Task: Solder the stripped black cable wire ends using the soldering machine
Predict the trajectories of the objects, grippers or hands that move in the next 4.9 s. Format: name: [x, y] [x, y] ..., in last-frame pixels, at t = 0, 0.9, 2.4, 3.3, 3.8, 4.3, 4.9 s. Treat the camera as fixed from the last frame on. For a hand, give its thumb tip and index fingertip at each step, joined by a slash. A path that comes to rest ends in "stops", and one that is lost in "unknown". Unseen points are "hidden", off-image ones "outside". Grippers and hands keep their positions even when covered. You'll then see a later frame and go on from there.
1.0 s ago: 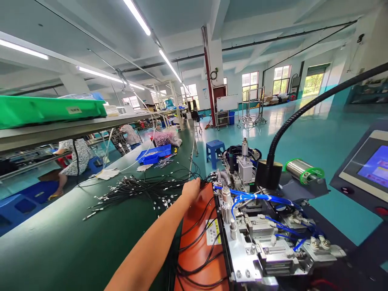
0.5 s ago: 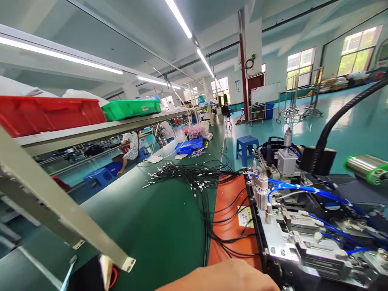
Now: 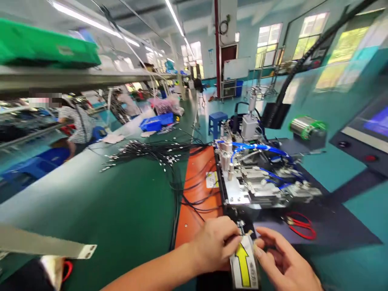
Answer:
black cable with stripped ends: [181, 194] [188, 194] stops

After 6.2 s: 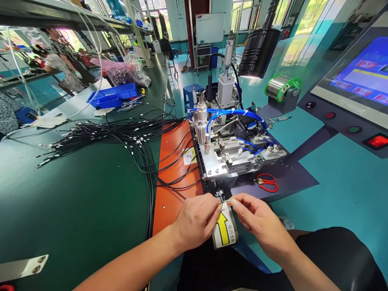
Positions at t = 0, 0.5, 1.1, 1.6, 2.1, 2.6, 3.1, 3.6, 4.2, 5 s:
black cable with stripped ends: [158, 177] [157, 177] [157, 182] [157, 184] [157, 184] stops
left hand: [220, 209]/[219, 214] [220, 209]/[219, 213] [214, 206]/[219, 202] [206, 200]/[217, 196] stops
right hand: [233, 200]/[229, 208] [230, 196]/[228, 204] [227, 191]/[226, 199] [225, 187]/[224, 194] [224, 187]/[224, 194] [225, 188]/[224, 194] [224, 187]/[223, 195] [225, 193]/[223, 202] [226, 191]/[227, 198] [224, 187]/[223, 192]

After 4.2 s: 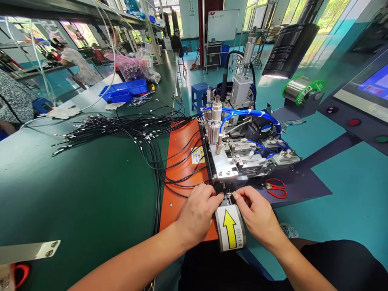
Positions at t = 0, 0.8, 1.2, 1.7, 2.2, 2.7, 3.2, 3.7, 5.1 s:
black cable with stripped ends: hidden hidden hidden hidden hidden hidden hidden [166, 197] [169, 162]
left hand: [218, 202]/[224, 197] [218, 201]/[225, 197] [217, 200]/[224, 196] [214, 198]/[216, 203] [213, 199]/[216, 200] [209, 203]/[213, 203] [158, 198]/[156, 193] [170, 192]/[166, 191] [233, 209]/[236, 207]
right hand: [236, 193]/[236, 201] [234, 189]/[232, 194] [233, 188]/[232, 195] [232, 188]/[236, 199] [233, 189]/[235, 198] [250, 205]/[245, 209] [230, 259]/[231, 268] [179, 229]/[177, 249] [242, 209]/[240, 198]

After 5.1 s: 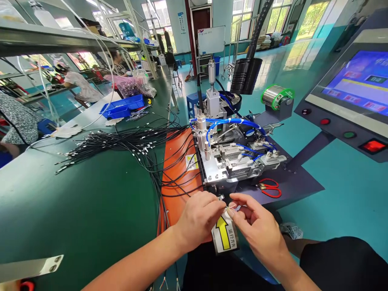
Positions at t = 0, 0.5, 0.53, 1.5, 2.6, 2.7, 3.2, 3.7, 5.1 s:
black cable with stripped ends: [162, 171] [164, 173] [163, 173] [162, 172] [163, 174] [163, 174] [163, 174] [163, 173] [162, 179]
left hand: [222, 210]/[225, 208] [220, 209]/[220, 211] [220, 209]/[219, 212] [218, 207]/[216, 213] [220, 208]/[220, 211] [220, 208]/[220, 211] [220, 209]/[220, 213] [220, 209]/[219, 212] [219, 209]/[216, 218]
right hand: [230, 210]/[230, 200] [236, 214]/[234, 205] [236, 214]/[234, 205] [226, 208]/[223, 210] [235, 210]/[230, 205] [234, 208]/[230, 203] [235, 205]/[232, 202] [227, 205]/[225, 206] [226, 204]/[223, 208]

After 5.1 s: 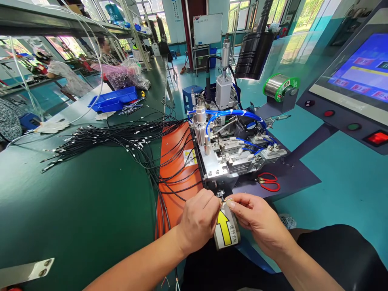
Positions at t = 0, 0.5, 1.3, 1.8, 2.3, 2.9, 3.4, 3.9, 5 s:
left hand: [220, 205]/[217, 215] [220, 204]/[219, 210] [222, 204]/[222, 207] [221, 204]/[222, 208] [218, 203]/[222, 198] [210, 199]/[218, 195] [210, 199]/[218, 196] [212, 199]/[218, 196] [214, 200]/[218, 197]
right hand: [228, 201]/[224, 204] [227, 199]/[223, 201] [231, 197]/[228, 194] [230, 191]/[228, 197] [228, 189]/[228, 198] [225, 187]/[224, 193] stops

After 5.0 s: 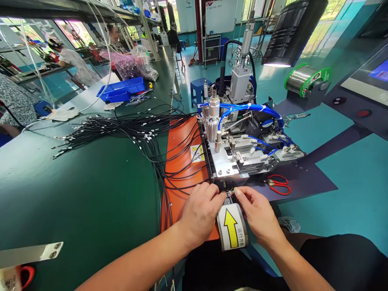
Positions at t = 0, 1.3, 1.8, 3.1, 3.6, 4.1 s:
left hand: [222, 200]/[226, 197] [222, 200]/[227, 198] [222, 200]/[227, 198] [222, 234]/[223, 236] [218, 245]/[224, 246] [224, 233]/[230, 231]

